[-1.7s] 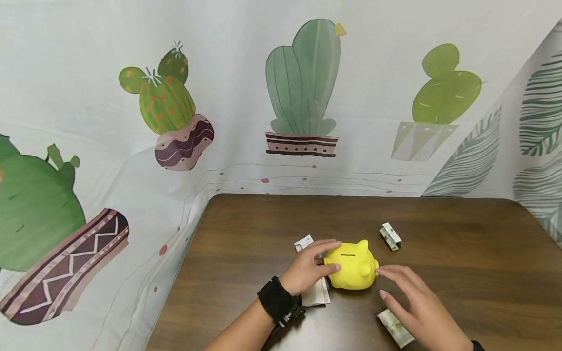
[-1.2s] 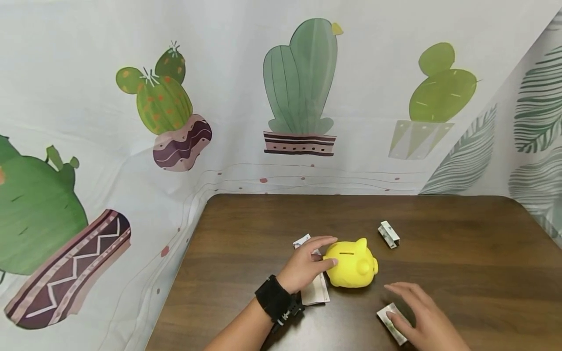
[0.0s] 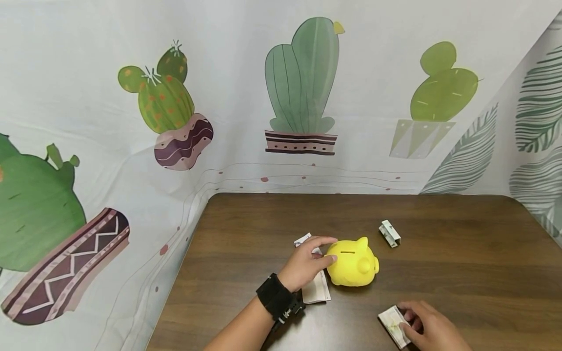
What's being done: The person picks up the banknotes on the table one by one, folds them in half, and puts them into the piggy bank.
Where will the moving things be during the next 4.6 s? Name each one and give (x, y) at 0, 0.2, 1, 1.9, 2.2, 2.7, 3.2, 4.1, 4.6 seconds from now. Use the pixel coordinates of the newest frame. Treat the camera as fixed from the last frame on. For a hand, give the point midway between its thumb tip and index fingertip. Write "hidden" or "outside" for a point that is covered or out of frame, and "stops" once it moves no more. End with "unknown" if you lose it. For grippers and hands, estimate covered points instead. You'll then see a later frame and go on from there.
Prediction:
pale folded banknote: (395, 327) (396, 327) (392, 324) (395, 320) (398, 315) (396, 304) (388, 283) (361, 270) (351, 264)
left hand: (333, 249) (333, 249) (332, 249) (332, 248) (332, 248) (332, 247) (331, 245) (343, 256) (341, 259)
right hand: (394, 317) (393, 320) (383, 329) (386, 322) (387, 317) (386, 302) (384, 282) (364, 267) (353, 261)

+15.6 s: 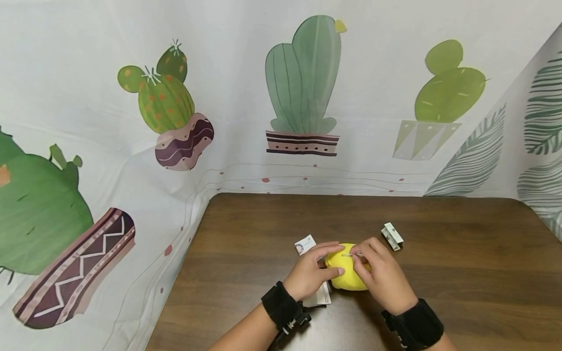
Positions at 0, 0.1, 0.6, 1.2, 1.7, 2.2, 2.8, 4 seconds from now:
right hand: (348, 257) (346, 256) (353, 249) (352, 254) (348, 256) (352, 255) (354, 256) (376, 238)

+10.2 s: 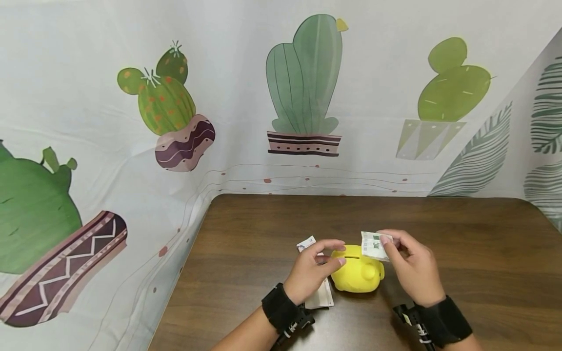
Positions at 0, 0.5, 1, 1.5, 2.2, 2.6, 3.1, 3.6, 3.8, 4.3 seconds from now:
green and white folded banknote: (376, 246) (362, 255) (355, 256) (351, 252) stops
right hand: (378, 237) (363, 244) (357, 249) (347, 253) (345, 254) (345, 257) (345, 260) (346, 259) (346, 259) (347, 254)

